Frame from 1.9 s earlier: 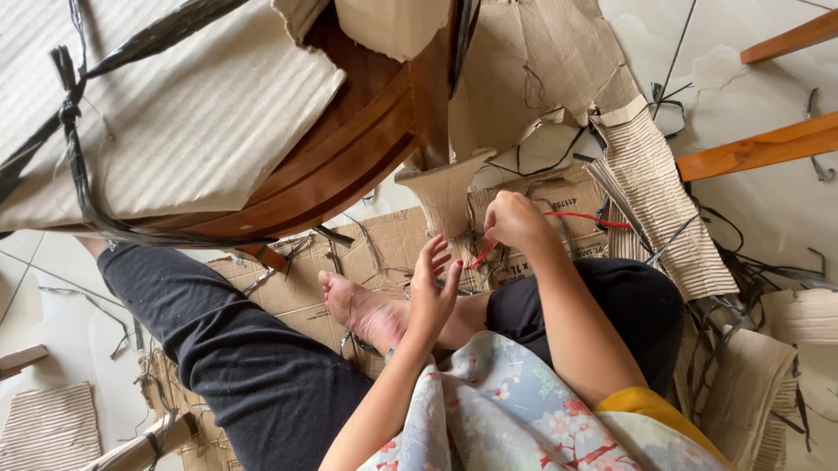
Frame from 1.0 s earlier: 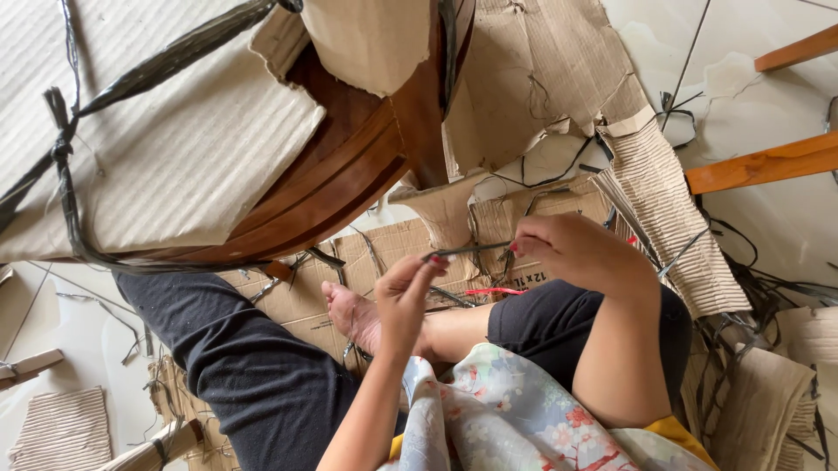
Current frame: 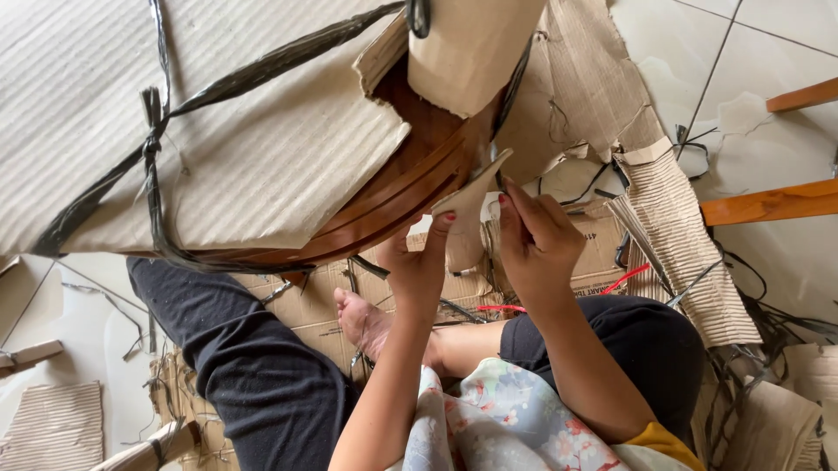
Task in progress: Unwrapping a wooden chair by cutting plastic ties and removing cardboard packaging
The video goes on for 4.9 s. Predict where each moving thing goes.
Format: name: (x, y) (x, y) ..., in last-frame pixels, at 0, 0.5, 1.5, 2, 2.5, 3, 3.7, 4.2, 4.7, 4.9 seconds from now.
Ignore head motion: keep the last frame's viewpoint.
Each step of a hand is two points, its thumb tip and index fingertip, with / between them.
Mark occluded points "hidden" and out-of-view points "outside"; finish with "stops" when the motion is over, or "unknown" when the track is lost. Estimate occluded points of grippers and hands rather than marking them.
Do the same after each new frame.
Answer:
black plastic tie: (499, 177) (483, 174) (483, 180) (454, 212) (493, 218) (483, 227) (466, 216) (471, 220) (478, 208) (479, 211)
cardboard chair leg wrap: (465, 209) (460, 211) (465, 208) (473, 196) (473, 191) (473, 192) (464, 197) stops
left hand: (450, 216)/(432, 212) (441, 222)/(431, 213) (427, 233)/(429, 230) (477, 219)/(470, 222) (491, 227)/(499, 205) (488, 220)/(500, 197) (465, 233)/(478, 227) (469, 238)/(478, 243) (477, 229)/(481, 239) (477, 230)/(479, 237)
right hand: (510, 198)/(509, 183) (482, 200)/(479, 179) (439, 191)/(459, 176) (513, 202)/(515, 163) (488, 258)/(478, 249) (516, 214)/(506, 212) (473, 203)/(476, 209) (483, 236)/(471, 222) (479, 215)/(493, 206) (484, 216)/(505, 193)

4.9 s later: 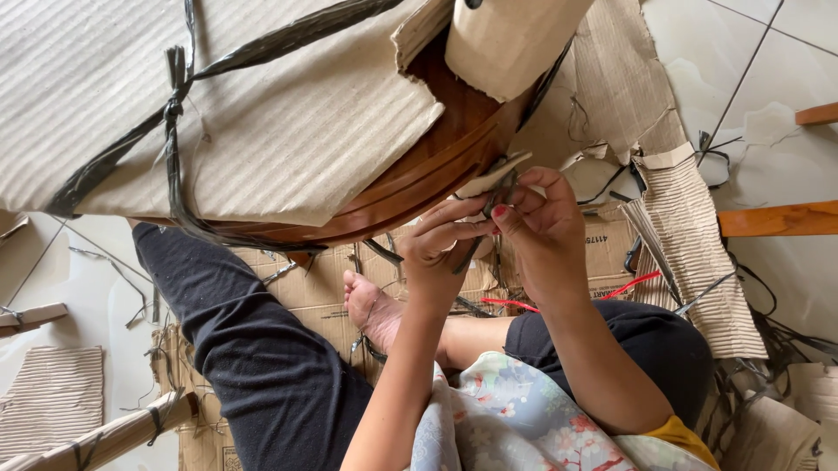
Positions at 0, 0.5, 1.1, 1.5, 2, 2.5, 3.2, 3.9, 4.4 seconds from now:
black plastic tie: (495, 200) (480, 229) (469, 207) (491, 197) (487, 196) (484, 191) (499, 209) (470, 194) (482, 191)
cardboard chair leg wrap: (483, 184) (483, 182) (459, 188) stops
left hand: (492, 220)/(493, 227) (493, 212)/(491, 223) (456, 201)/(448, 195) (451, 197)/(424, 182) (468, 206)/(445, 185) (465, 198)/(474, 201) (477, 207)/(489, 201) (468, 201)/(466, 185) (475, 205)/(457, 191)
right hand: (499, 206)/(522, 184) (481, 255)/(487, 196) (512, 227)/(492, 238) (531, 208)/(516, 226) (498, 186)/(496, 199) (511, 193)/(508, 207) (488, 240)/(468, 244) (489, 209)/(480, 210) (483, 203)/(495, 198)

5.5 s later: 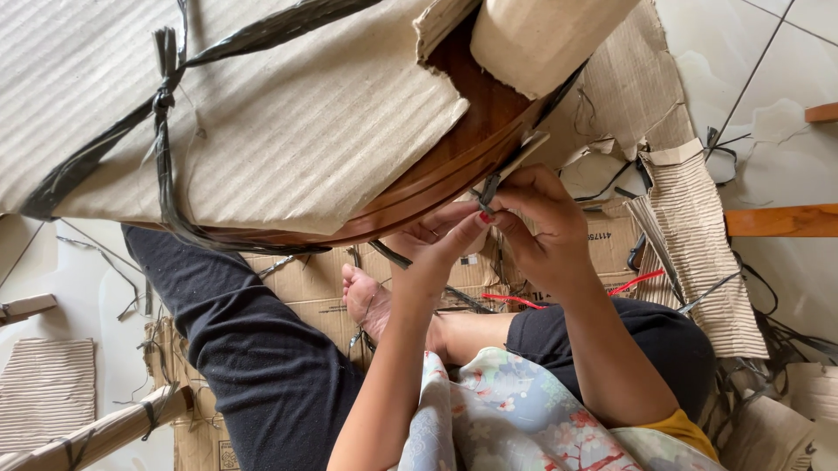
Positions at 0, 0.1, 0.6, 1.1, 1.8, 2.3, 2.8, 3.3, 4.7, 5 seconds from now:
black plastic tie: (487, 194) (487, 193) (487, 198) (491, 192) (510, 186) stops
black plastic tie: (466, 300) (466, 300) (466, 300) (466, 300) (466, 300) (448, 296) (513, 288) (563, 299) (624, 282) (602, 210)
left hand: (498, 215)/(477, 204) (491, 215)/(475, 209) (471, 198)/(463, 190) (468, 190)/(443, 172) (477, 330)/(484, 330) (483, 328)/(488, 328) (460, 301)/(449, 287) (474, 282)/(489, 295) (454, 275)/(464, 278) (467, 230)/(446, 212)
right hand: (494, 204)/(490, 203) (494, 208)/(489, 206) (493, 202)/(496, 203) (525, 184)/(531, 190) (487, 288)/(490, 287) (455, 283)/(455, 284) (491, 259)/(494, 262) (532, 267)/(539, 274) (539, 269)/(543, 273) (577, 206)/(581, 210)

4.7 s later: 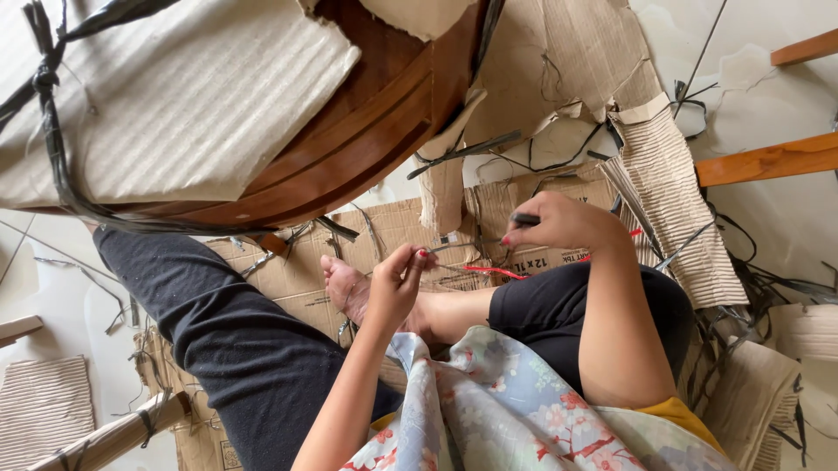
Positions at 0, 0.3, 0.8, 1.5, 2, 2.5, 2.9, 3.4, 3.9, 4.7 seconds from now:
black plastic tie: (521, 220) (521, 160) (471, 136) (471, 148) (413, 190) (442, 220) (439, 237) (435, 240) (412, 231) (411, 227)
left hand: (425, 253)/(435, 256) (432, 206)/(409, 190) (403, 183)/(408, 171) (380, 195)/(377, 190) (420, 235)/(434, 229) (459, 217)/(458, 209) (461, 221)/(460, 213) (453, 221)/(452, 213) (450, 222)/(446, 212) (455, 228)/(452, 223)
right hand: (507, 238)/(512, 242) (540, 171)/(544, 176) (467, 140)/(468, 140) (482, 146)/(471, 146) (493, 183)/(485, 198) (483, 228)/(483, 230) (456, 275)/(452, 279) (447, 243)/(448, 240) (460, 226)/(463, 234) (455, 216)/(446, 209)

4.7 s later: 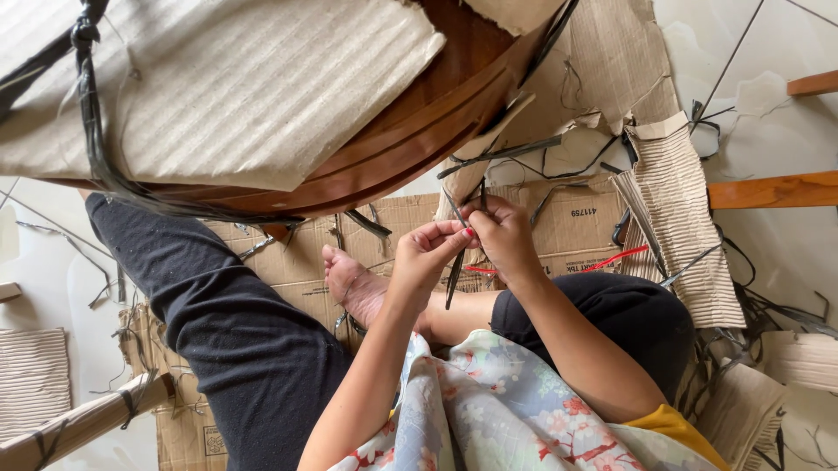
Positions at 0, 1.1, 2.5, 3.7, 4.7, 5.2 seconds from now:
black plastic tie: (467, 232) (456, 230) (445, 205) (470, 203) (460, 209) (454, 200)
left hand: (475, 229)/(470, 224) (437, 221)/(449, 232) (432, 233)/(437, 244) (462, 201)/(453, 195) (459, 211)/(450, 201) (452, 202)/(452, 202)
right hand: (473, 217)/(464, 209) (478, 231)/(476, 257) (458, 192)/(505, 218) (471, 224)/(502, 255) (464, 209)/(468, 199) (461, 211)/(466, 203)

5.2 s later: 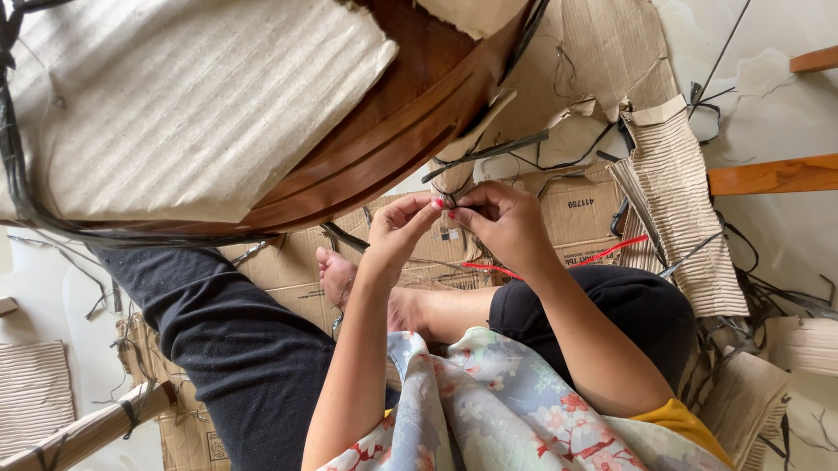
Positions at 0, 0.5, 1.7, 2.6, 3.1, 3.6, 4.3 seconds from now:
left hand: (446, 202)/(446, 202) (448, 201)/(450, 206) (446, 212)/(445, 199) (434, 198)/(431, 200) (418, 182)/(427, 193) (402, 180)/(419, 184) (397, 210)/(409, 211)
right hand: (455, 211)/(460, 203) (452, 213)/(456, 196) (454, 205)/(466, 194) (452, 203)/(457, 200) (459, 224)/(446, 219) (487, 200)/(470, 200) (535, 204)/(531, 208)

